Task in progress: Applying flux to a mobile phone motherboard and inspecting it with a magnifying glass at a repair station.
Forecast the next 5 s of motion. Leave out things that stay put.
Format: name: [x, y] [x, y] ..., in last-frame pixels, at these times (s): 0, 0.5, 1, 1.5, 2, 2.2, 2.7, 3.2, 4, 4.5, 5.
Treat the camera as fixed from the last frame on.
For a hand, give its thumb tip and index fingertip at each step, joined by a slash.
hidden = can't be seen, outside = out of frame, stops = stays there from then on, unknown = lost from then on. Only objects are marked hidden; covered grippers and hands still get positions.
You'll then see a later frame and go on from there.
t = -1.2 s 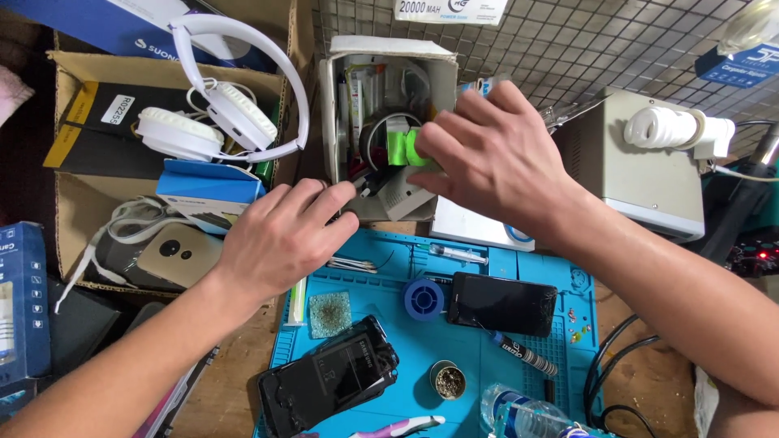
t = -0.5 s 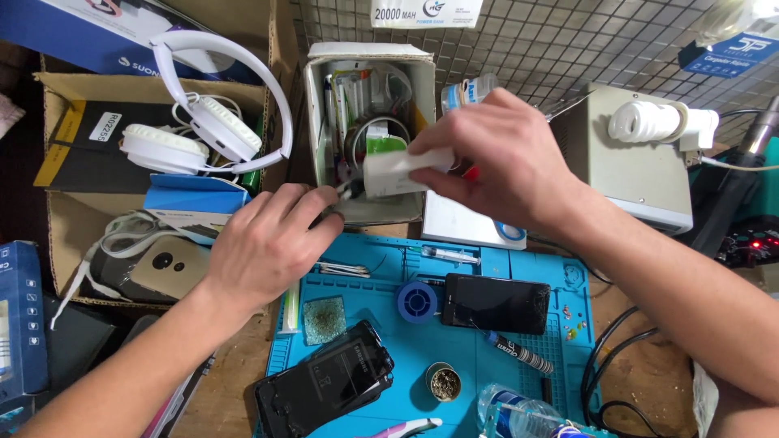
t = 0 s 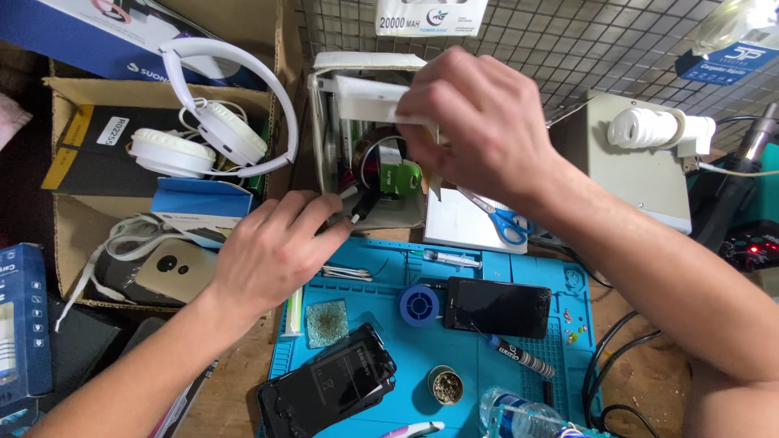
small flat white box: [382, 102] [522, 86] [509, 85] [655, 95] [641, 174] [640, 166] [650, 185] stops
open white cardboard box of supplies: [369, 144] [369, 144] [369, 144] [369, 144] [369, 144] [369, 144] [369, 144] [369, 144] [367, 157] [376, 162] [382, 153]
left hand: [327, 214]/[335, 221] [334, 220]/[336, 212] [340, 220]/[332, 208] [341, 210]/[332, 210] [351, 212]/[335, 217] [346, 210]/[337, 225] [326, 220]/[337, 224] [348, 235]/[341, 242] [344, 234]/[335, 244] [346, 235]/[337, 247] [344, 230]/[348, 236]
right hand: [408, 101]/[410, 109] [552, 125]/[579, 71] [541, 110]/[546, 44] [717, 113]/[766, 76] [636, 191]/[657, 190] [585, 209]/[609, 187] [432, 215]/[431, 160] [402, 192]/[406, 179] [357, 202]/[393, 141] [423, 240]/[421, 187] [439, 152]/[444, 76]

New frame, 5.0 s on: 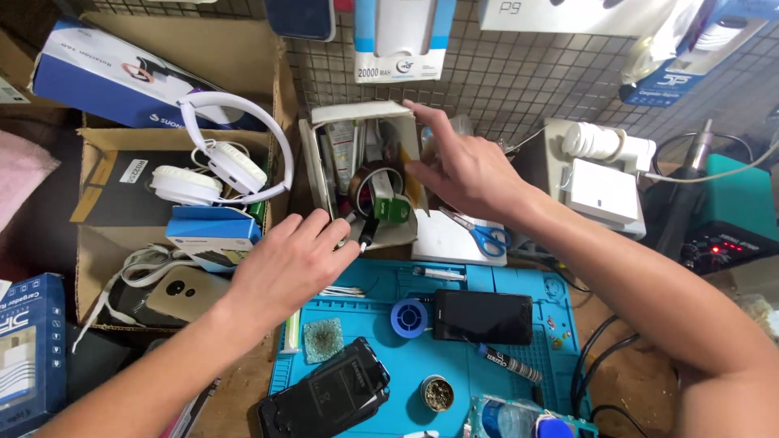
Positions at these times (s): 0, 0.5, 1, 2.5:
left hand: [333, 243]/[336, 249] [361, 189]/[359, 187] [359, 181]/[380, 174] [362, 160]/[364, 172]

